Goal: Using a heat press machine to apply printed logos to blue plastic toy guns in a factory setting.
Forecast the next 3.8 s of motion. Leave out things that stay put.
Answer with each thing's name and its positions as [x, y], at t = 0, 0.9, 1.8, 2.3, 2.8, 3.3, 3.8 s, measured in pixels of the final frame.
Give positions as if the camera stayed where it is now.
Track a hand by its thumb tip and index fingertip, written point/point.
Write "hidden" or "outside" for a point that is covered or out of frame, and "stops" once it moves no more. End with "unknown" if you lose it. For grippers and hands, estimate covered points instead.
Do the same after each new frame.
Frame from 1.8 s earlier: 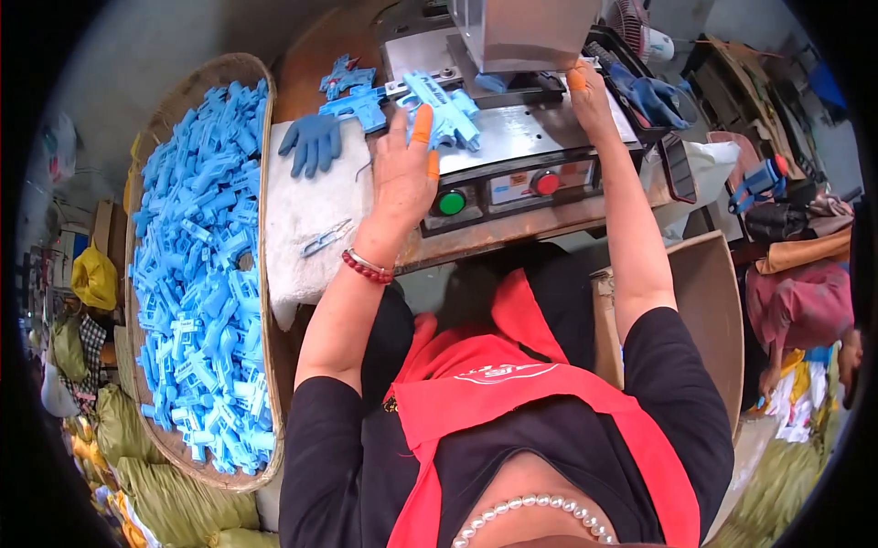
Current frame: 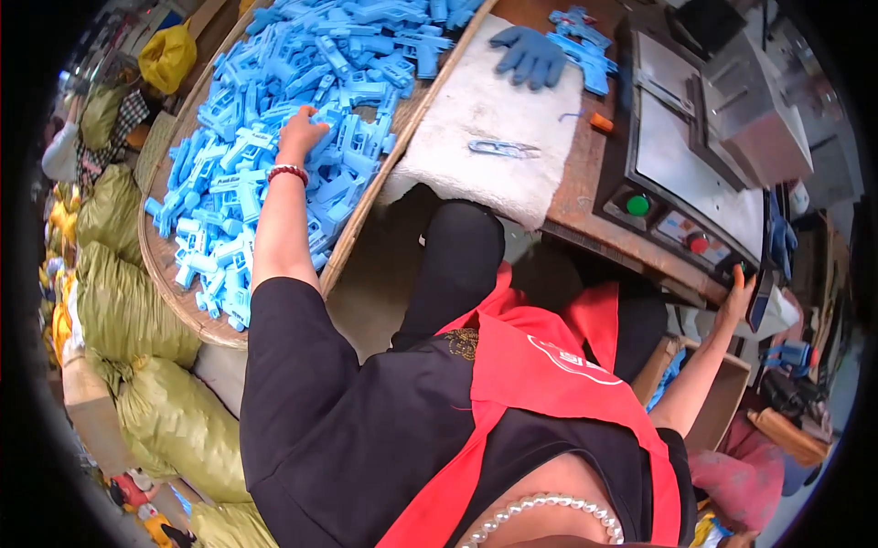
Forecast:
blue plastic toy gun: hidden [704, 130] [780, 313] hidden hidden hidden hidden
blue plastic toy gun: [324, 126] [693, 135] [680, 173] [722, 151] [722, 139] hidden hidden
left hand: [321, 126]/[311, 111] [646, 115]/[638, 85] [629, 146]/[662, 126] [678, 154]/[696, 125] [680, 170]/[698, 126] [500, 82]/[509, 66] [503, 88]/[537, 56]
right hand: [740, 265]/[748, 260] [734, 147]/[738, 147] [793, 327]/[807, 324] [744, 254]/[744, 253] [730, 250]/[740, 239] [731, 267]/[746, 256] [748, 228]/[760, 216]

